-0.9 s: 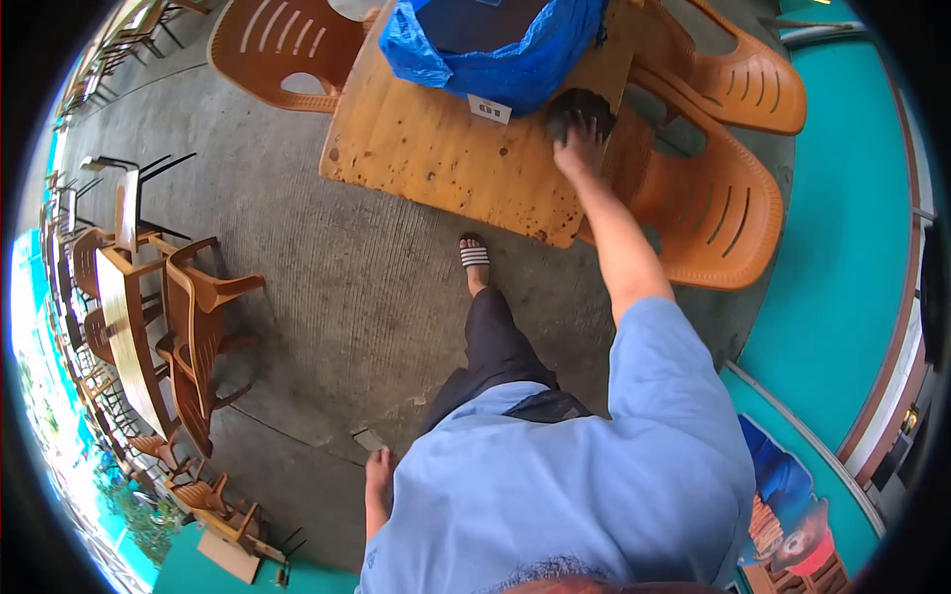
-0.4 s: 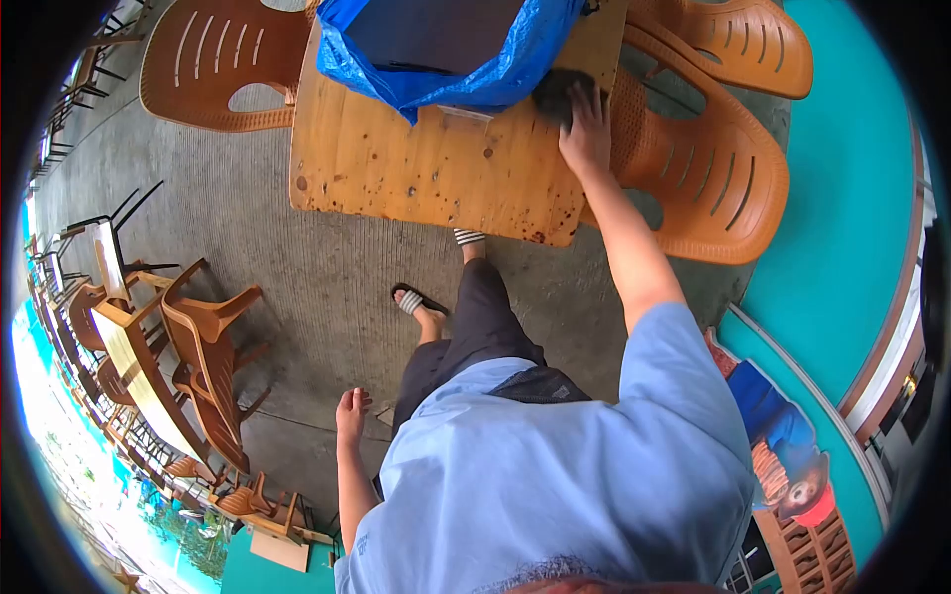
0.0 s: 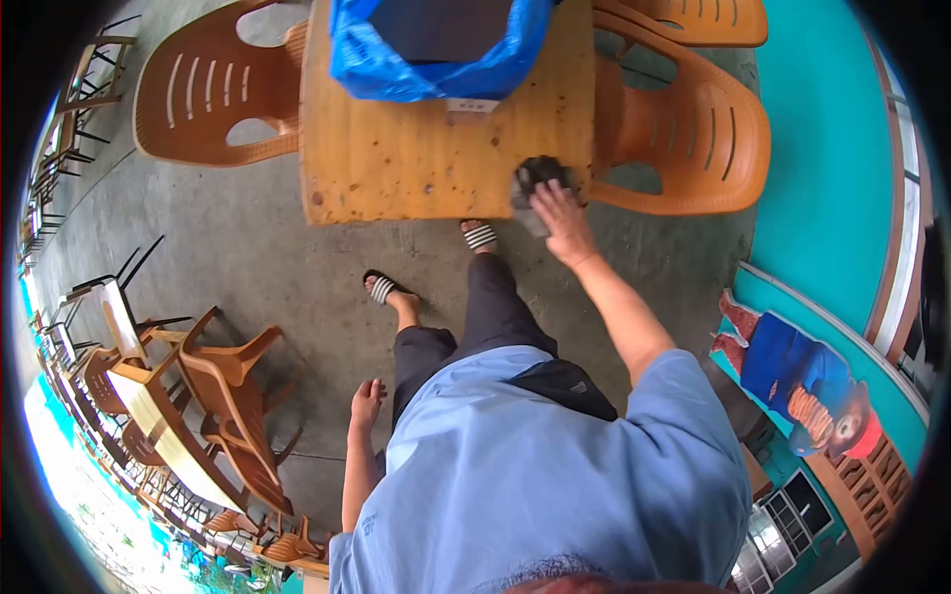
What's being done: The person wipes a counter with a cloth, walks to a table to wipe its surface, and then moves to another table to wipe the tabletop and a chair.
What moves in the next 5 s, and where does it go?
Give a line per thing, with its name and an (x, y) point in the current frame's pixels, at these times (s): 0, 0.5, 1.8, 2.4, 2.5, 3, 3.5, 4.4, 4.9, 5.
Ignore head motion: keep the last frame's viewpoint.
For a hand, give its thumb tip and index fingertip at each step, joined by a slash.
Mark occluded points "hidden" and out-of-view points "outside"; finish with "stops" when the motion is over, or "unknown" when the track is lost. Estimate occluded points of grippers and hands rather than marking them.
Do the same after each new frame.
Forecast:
dark grey cloth: (541, 187) (316, 186) (326, 13) (342, 169) (335, 177) (173, 103) (156, 62) hidden hidden hidden
left hand: (374, 376)/(378, 380) (310, 416)/(319, 418) (157, 244)/(164, 253) (147, 210)/(151, 217) (144, 199)/(148, 206) (110, 177)/(115, 181) (93, 195)/(98, 201) (109, 52)/(111, 57) unknown
right hand: (555, 217)/(536, 187) (322, 221)/(303, 192) (299, 37)/(309, 8) (319, 200)/(329, 162) (308, 198)/(326, 168) (175, 95)/(186, 90) (155, 44)/(167, 44) unknown

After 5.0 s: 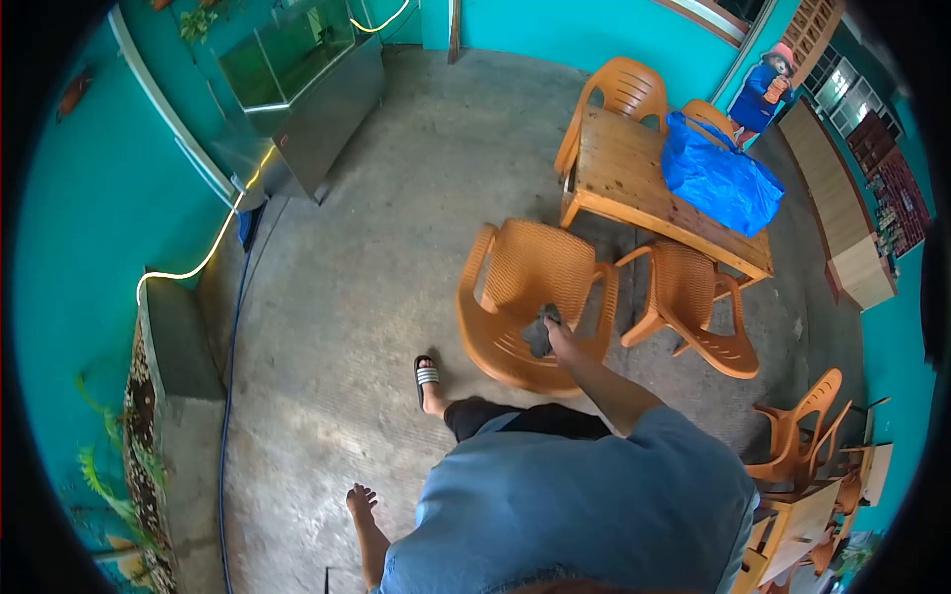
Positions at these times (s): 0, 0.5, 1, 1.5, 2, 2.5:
dark grey cloth: (542, 330) (456, 235) (500, 241) (500, 205) (555, 175) (588, 180)
left hand: (356, 478)/(362, 480) (298, 392)/(304, 398) (309, 240)/(310, 250) (354, 167)/(350, 176) (412, 105)/(407, 112) (477, 95)/(472, 101)
right hand: (545, 309)/(543, 309) (467, 224)/(465, 228) (512, 227)/(512, 231) (517, 198)/(516, 201) (570, 173)/(567, 180) (602, 179)/(602, 181)

